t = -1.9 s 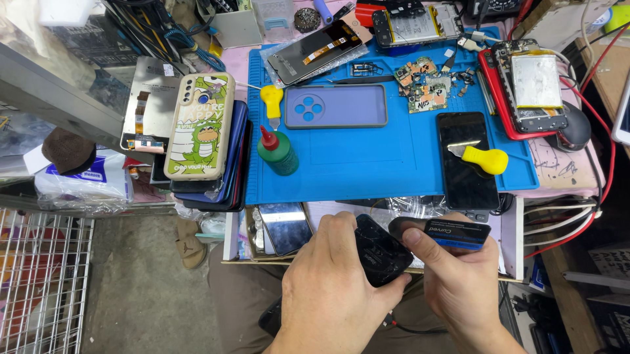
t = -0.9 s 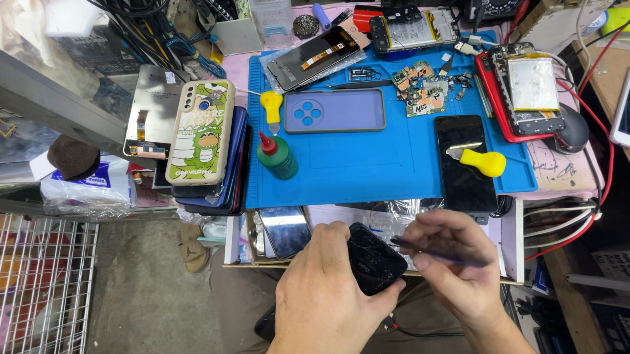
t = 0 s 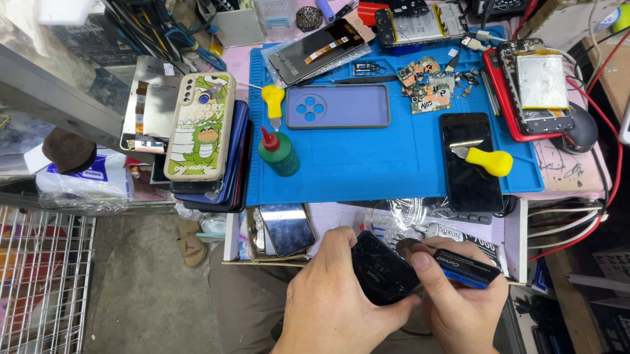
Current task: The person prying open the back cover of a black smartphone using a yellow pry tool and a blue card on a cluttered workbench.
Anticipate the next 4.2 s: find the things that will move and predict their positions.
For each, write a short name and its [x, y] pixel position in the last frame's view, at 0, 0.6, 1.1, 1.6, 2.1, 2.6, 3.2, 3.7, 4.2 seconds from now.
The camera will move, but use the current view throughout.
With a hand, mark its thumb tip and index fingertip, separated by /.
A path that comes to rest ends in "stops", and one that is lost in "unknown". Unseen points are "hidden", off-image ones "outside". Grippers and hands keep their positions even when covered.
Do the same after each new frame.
black smartphone with cracked back: [374, 271] [373, 269] [371, 268] [377, 267] [374, 265] [377, 268] [379, 272] [385, 279] [388, 283]
blue and black pry card: [451, 264] [449, 271] [436, 282] [425, 284] [444, 278] [452, 268] [453, 260] [450, 262] [446, 253]
left hand: [409, 304]/[351, 238] [408, 295]/[354, 236] [405, 279]/[357, 233] [398, 282]/[358, 233] [395, 282]/[359, 232] [403, 290]/[362, 234] [402, 292]/[365, 236] [398, 304]/[376, 240] [394, 314]/[387, 251]
right hand: [419, 260]/[427, 247] [414, 261]/[425, 252] [401, 257]/[422, 254] [397, 256]/[411, 258] [405, 256]/[420, 254] [415, 269]/[425, 259] [416, 271]/[425, 261] [415, 274]/[419, 264] [421, 283]/[423, 268]

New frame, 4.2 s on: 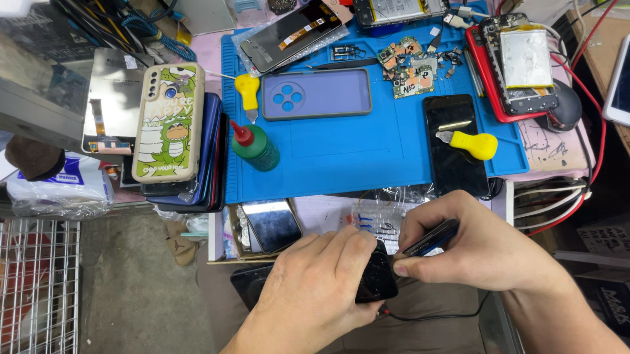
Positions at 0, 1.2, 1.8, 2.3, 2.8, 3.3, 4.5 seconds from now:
black smartphone with cracked back: [370, 277] [343, 155] [340, 160] stops
blue and black pry card: [429, 242] [396, 248] [386, 256] [373, 260] [374, 258] [390, 251] [385, 250]
left hand: [378, 308]/[367, 245] [349, 210]/[387, 198] [365, 211]/[389, 197] [363, 213]/[386, 200] [349, 214]/[385, 200] [361, 210]/[389, 193] [360, 212]/[389, 198]
right hand: [404, 274]/[407, 259] [384, 226]/[376, 238] [374, 230]/[367, 241] [371, 232]/[359, 241] [365, 233]/[357, 243] [384, 222]/[374, 233] [377, 228]/[368, 243]

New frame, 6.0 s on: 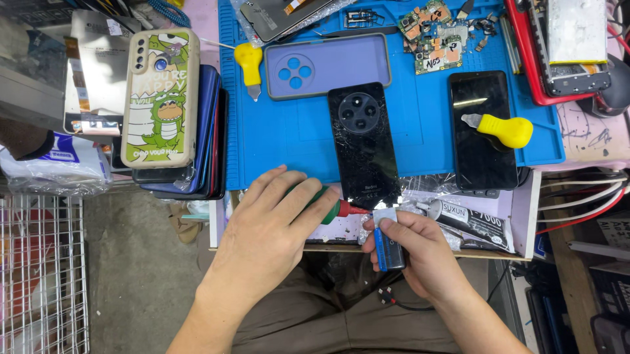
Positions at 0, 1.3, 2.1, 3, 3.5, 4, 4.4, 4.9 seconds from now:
blue and black pry card: [388, 240] [389, 241] [386, 238] [417, 237] [419, 242] [417, 242] [408, 248] [405, 249]
green bottle with red nozzle: [317, 202] [311, 199] [259, 132] [265, 134] stops
left hand: [309, 219]/[333, 188] [311, 227]/[331, 188] [281, 148]/[237, 121] [380, 182]/[416, 176] [401, 193]/[424, 180] [403, 194]/[428, 180] [407, 200]/[423, 187] [404, 206]/[416, 194]
right hand: [386, 221]/[369, 225] [386, 221]/[368, 226] [382, 212]/[372, 221] [409, 223]/[398, 229] [406, 231]/[407, 247] [402, 222]/[397, 237] [397, 224]/[390, 235] [397, 225]/[385, 231]

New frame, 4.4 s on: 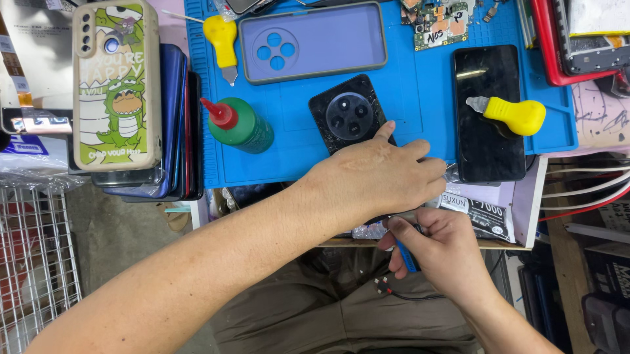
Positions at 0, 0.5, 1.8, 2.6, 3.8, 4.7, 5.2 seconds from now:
black smartphone with cracked back: [359, 136] [362, 136] [355, 132] [406, 150] [357, 107] [372, 112] [373, 120]
left hand: [405, 197]/[423, 183] [402, 204]/[415, 190] [371, 202]/[428, 172] [449, 170]/[373, 122] [427, 132]/[380, 118] [416, 132]/[369, 110] [411, 128]/[361, 115]
right hand: [394, 222]/[386, 233] [394, 223]/[381, 229] [388, 231]/[375, 239] [477, 194]/[490, 168] [448, 129]/[456, 102] [449, 140]/[463, 123] [428, 158]/[443, 142]

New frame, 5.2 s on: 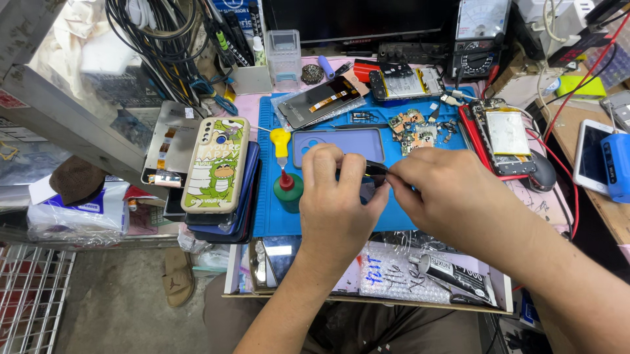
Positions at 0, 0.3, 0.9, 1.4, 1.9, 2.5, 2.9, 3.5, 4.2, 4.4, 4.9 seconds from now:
black smartphone with cracked back: [366, 179] [370, 178] [380, 182] [385, 183] [385, 182] [379, 176] [391, 187] [382, 166] [385, 175] [380, 181] [379, 196]
blue and black pry card: [396, 177] [413, 184] [420, 185] [426, 185] [420, 192] [441, 207] [394, 194] [396, 200] stops
yellow pry tool: [465, 198] [465, 198] [465, 198] [465, 198] [465, 198] [465, 198] [465, 198] [463, 190] [403, 212] [398, 223] hidden
left hand: [384, 182]/[361, 167] [381, 193]/[368, 170] [355, 192]/[377, 172] [359, 188]/[379, 174] [359, 190]/[379, 176] [369, 216]/[372, 194] [391, 221]/[382, 201] [369, 187]/[365, 173] [362, 199]/[371, 188] [354, 210]/[374, 193] [357, 228]/[376, 212]
right hand: [390, 189]/[396, 182] [397, 184]/[399, 178] [405, 195]/[409, 190] [409, 194]/[416, 190] [404, 205]/[409, 199] [423, 210]/[417, 208] [386, 199]/[384, 177] [465, 198]/[461, 181] [402, 217]/[405, 193] [400, 229]/[401, 207] [399, 241]/[400, 217]

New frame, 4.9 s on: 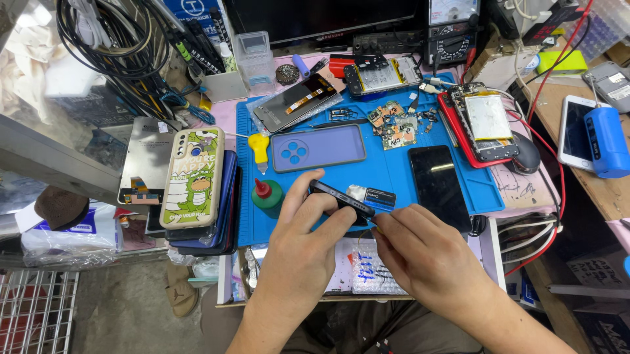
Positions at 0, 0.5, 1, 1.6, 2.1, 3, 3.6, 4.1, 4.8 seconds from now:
black smartphone with cracked back: [341, 202] [351, 208] [355, 198] [330, 177] [311, 186] [328, 230] stops
green bottle with red nozzle: [267, 197] [267, 197] [267, 197] [267, 197] [271, 204] [326, 242] [300, 254] [311, 244] [303, 239]
yellow pry tool: hidden hidden hidden [380, 182] [369, 191] [374, 269] [359, 264] stops
left hand: [336, 230]/[352, 212] [338, 240]/[360, 221] [347, 221]/[357, 209] [268, 198]/[246, 152] [295, 202]/[261, 180] [307, 238]/[316, 222] [295, 273]/[296, 232] [298, 262]/[321, 235] [295, 259]/[307, 222]
right hand: [380, 239]/[376, 215] [383, 245]/[386, 236] [383, 228]/[383, 214] [368, 184]/[370, 175] [355, 188]/[362, 180] [367, 241]/[355, 248] [362, 259]/[352, 249] stops

